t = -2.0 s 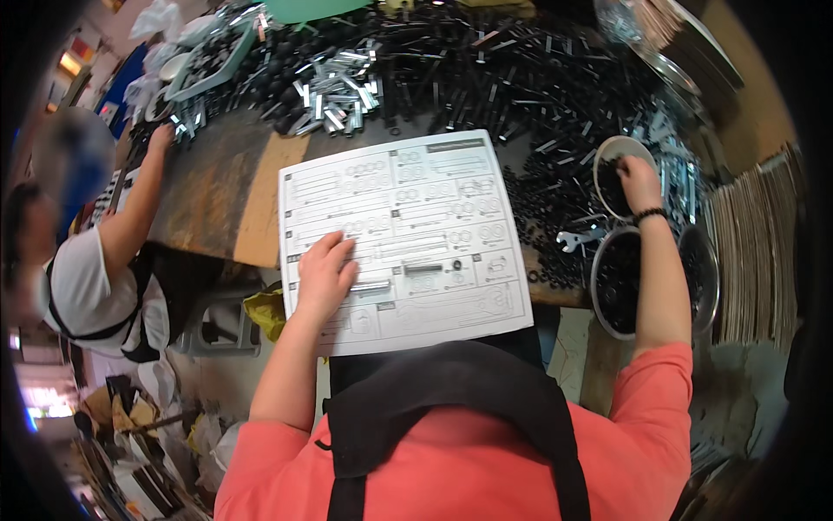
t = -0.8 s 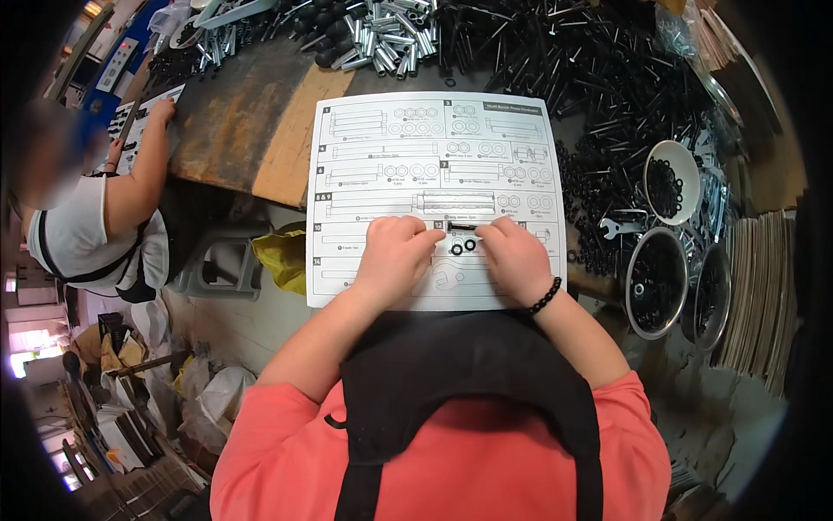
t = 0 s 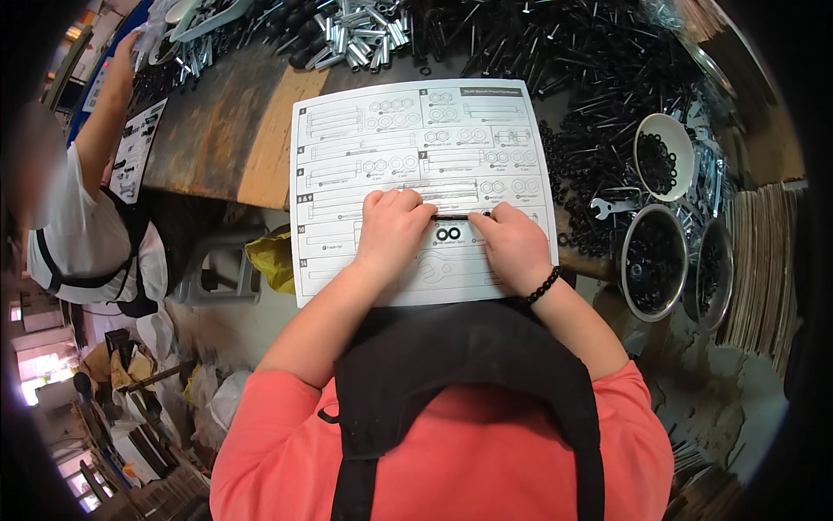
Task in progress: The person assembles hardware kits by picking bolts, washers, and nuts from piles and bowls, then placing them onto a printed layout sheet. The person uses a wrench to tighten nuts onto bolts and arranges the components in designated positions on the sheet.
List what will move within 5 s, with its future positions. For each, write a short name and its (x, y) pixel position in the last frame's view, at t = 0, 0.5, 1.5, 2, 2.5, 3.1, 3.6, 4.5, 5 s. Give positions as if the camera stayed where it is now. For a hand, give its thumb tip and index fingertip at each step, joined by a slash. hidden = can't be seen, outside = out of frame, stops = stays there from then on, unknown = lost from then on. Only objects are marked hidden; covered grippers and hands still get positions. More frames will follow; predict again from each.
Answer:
silver open-ended wrench: (614, 207) (609, 211) (683, 166) hidden hidden (723, 167) (510, 153) (418, 187) (460, 211)
left hand: (425, 224)/(432, 212) (420, 228)/(423, 209) (407, 229)/(413, 214) (391, 235)/(396, 220) (392, 240)/(396, 223) (456, 225)/(469, 202) (504, 146)/(521, 141) (420, 166)/(429, 160) (439, 216)/(423, 157)
right hand: (485, 234)/(474, 220) (605, 215)/(607, 208) (664, 160)/(689, 141) (689, 169)/(689, 168) (680, 171)/(682, 173) (714, 166)/(710, 167) (523, 190)/(518, 169) (456, 232)/(462, 186) (499, 227)/(494, 206)

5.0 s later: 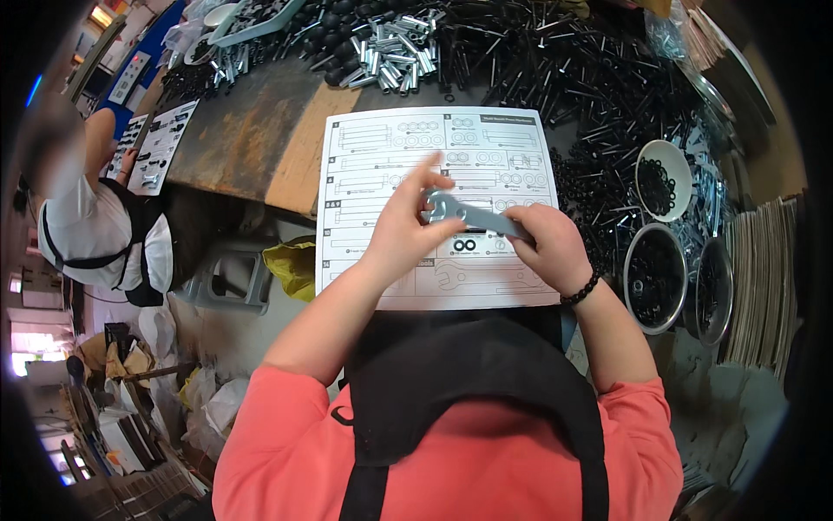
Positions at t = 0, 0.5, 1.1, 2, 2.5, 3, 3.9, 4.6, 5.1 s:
silver open-ended wrench: (479, 219) (491, 274) stops
silver hex key: hidden hidden hidden hidden hidden (609, 200) (521, 290) stops
left hand: (460, 223)/(448, 169) (456, 293)/(457, 265) (442, 290)/(448, 264) (442, 292)/(446, 261) (441, 285)/(445, 263) (436, 283)/(437, 263) (431, 282)/(434, 265) (452, 284)/(456, 271) (450, 288)/(455, 276)
right hand: (512, 239)/(508, 219) (521, 288)/(527, 266) (554, 263)/(563, 252) (657, 230)/(661, 223) (613, 208)/(613, 209) (619, 205)/(618, 208) (527, 298)/(542, 261) (632, 289)/(643, 249) (639, 272)/(640, 259)

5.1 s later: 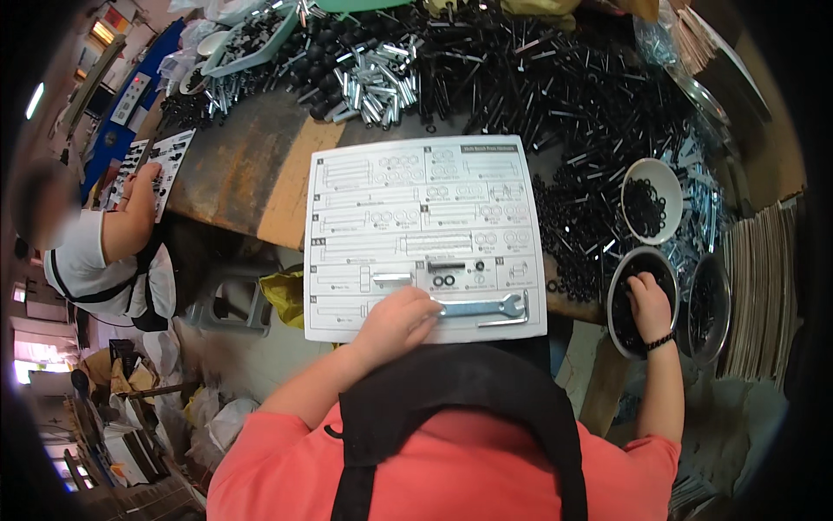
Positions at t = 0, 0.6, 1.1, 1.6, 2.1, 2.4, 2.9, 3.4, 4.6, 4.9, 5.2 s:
bunch of black washers: hidden hidden (587, 246) (439, 201) (447, 206) (437, 206) stops
left hand: (431, 322)/(436, 311) (431, 319)/(436, 308) (423, 308)/(429, 299) (383, 271)/(387, 260) (426, 218)/(434, 202) (420, 216)/(427, 197) (419, 215)/(423, 205) (376, 212)/(381, 200) (330, 253)/(331, 243) (314, 248)/(316, 241) (333, 259)/(334, 246)
right hand: (631, 295)/(630, 282) (635, 295)/(632, 286) (588, 253)/(589, 243) (448, 208)/(439, 194) (474, 203)/(466, 193) (518, 158)/(516, 152) (507, 107)/(524, 102) (507, 101)/(523, 101) (389, 257)/(390, 246) (406, 249)/(413, 242) (406, 230)/(408, 232)

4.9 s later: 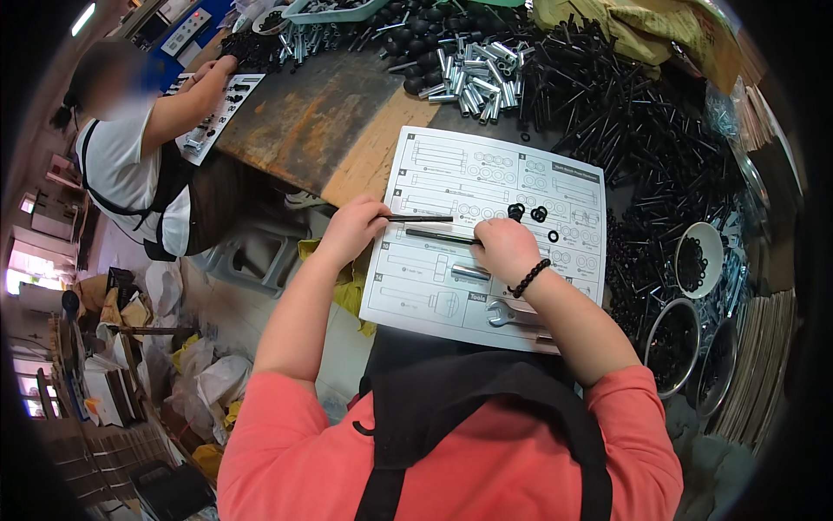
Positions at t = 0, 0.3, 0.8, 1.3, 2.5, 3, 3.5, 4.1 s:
long black bolt: (420, 219) (443, 228) stops
left hand: (383, 223)/(386, 217) (402, 240)/(406, 227) (417, 246)/(422, 228) (331, 166)/(326, 146) (410, 203)/(407, 174) (412, 204)/(408, 174) (408, 200)/(407, 173) (446, 211)/(450, 191)
right hand: (477, 248)/(484, 242) (482, 229)/(481, 231) (480, 250)/(481, 239) (547, 247)/(549, 233) (696, 146)/(699, 141) (696, 156)/(696, 156) (725, 143)/(726, 132) (674, 180)/(671, 177)

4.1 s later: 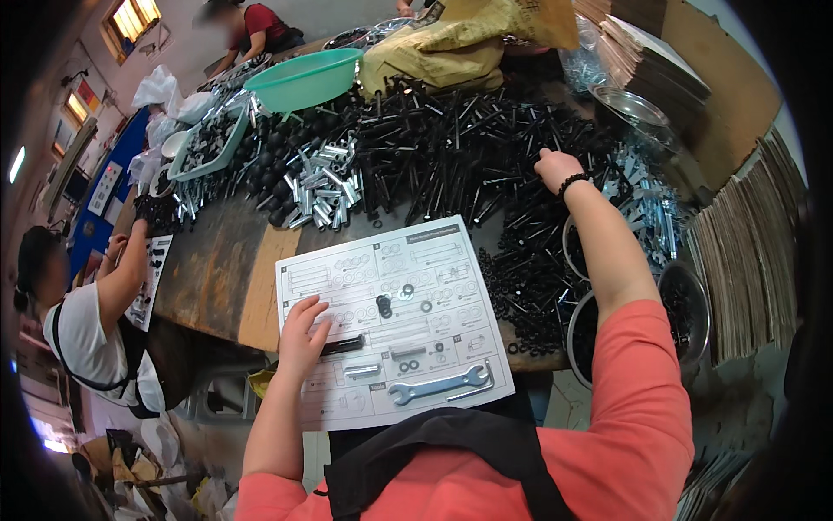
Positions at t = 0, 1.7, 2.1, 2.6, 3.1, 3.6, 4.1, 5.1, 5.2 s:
pair of black bolts: hidden (503, 180) (504, 182) (505, 185) (457, 225) (313, 259) (315, 269) (302, 276) (301, 277)
pair of black bolts: hidden hidden hidden hidden hidden hidden (429, 193) (310, 282) (312, 290)
left hand: (329, 322)/(326, 304) (431, 261)/(435, 245) (432, 263)/(433, 246) (433, 256)/(430, 225) (448, 242)/(437, 229) (317, 272)/(323, 267) (308, 283)/(305, 275) (309, 289)/(308, 259) (309, 288)/(310, 261)
right hand: (549, 173)/(545, 173) (522, 185)/(520, 171) (499, 190)/(507, 172) (513, 188)/(513, 187) (474, 206)/(468, 206) (510, 210)/(512, 209) (425, 205)/(426, 192) (320, 286)/(318, 281) (320, 288)/(317, 281)

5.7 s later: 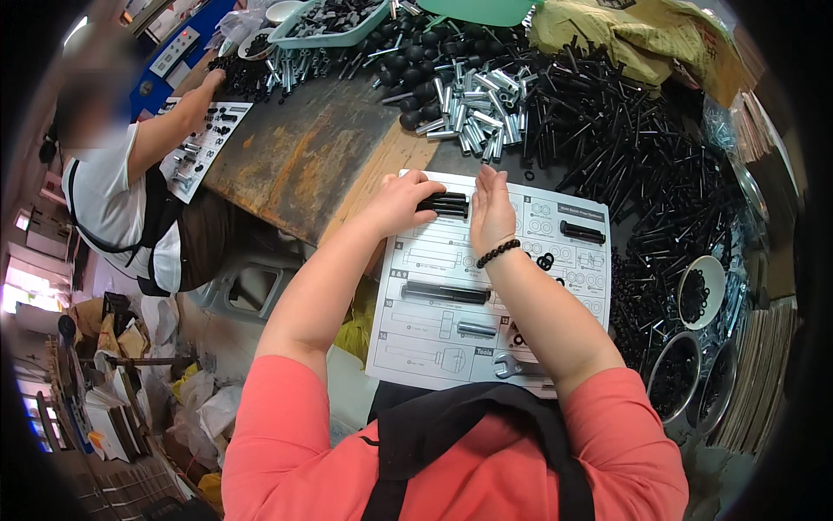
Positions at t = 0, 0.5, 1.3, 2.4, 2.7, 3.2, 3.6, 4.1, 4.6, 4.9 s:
black washer: (558, 283) (558, 283) (558, 283) (558, 283) (558, 283) (578, 299) (576, 302) (576, 302) (576, 302) hidden
black washer: hidden hidden hidden (599, 311) (567, 290) (588, 300) (588, 304) (588, 304) (588, 304) hidden
black washer: hidden hidden hidden hidden hidden hidden (601, 296) (593, 280) (592, 279) hidden
black washer: hidden hidden hidden (541, 255) (541, 255) (541, 255) (561, 266) (584, 278) (582, 277) hidden
left hand: (430, 219)/(440, 190) (430, 219)/(441, 192) (463, 240)/(467, 212) (495, 285)/(508, 278) (498, 289)/(519, 282) (550, 303)/(569, 299) (538, 278)/(556, 270) (554, 284)/(572, 277) (552, 267)/(572, 261) (507, 253)/(525, 248)
right hand: (503, 171)/(483, 165) (599, 214)/(583, 204) (652, 384)/(668, 355) (604, 312)/(601, 302) (564, 295)/(557, 284) (595, 313)/(587, 304) (603, 296)/(603, 281) (597, 285)/(593, 275) (599, 290)/(593, 276) (569, 281)/(561, 268)

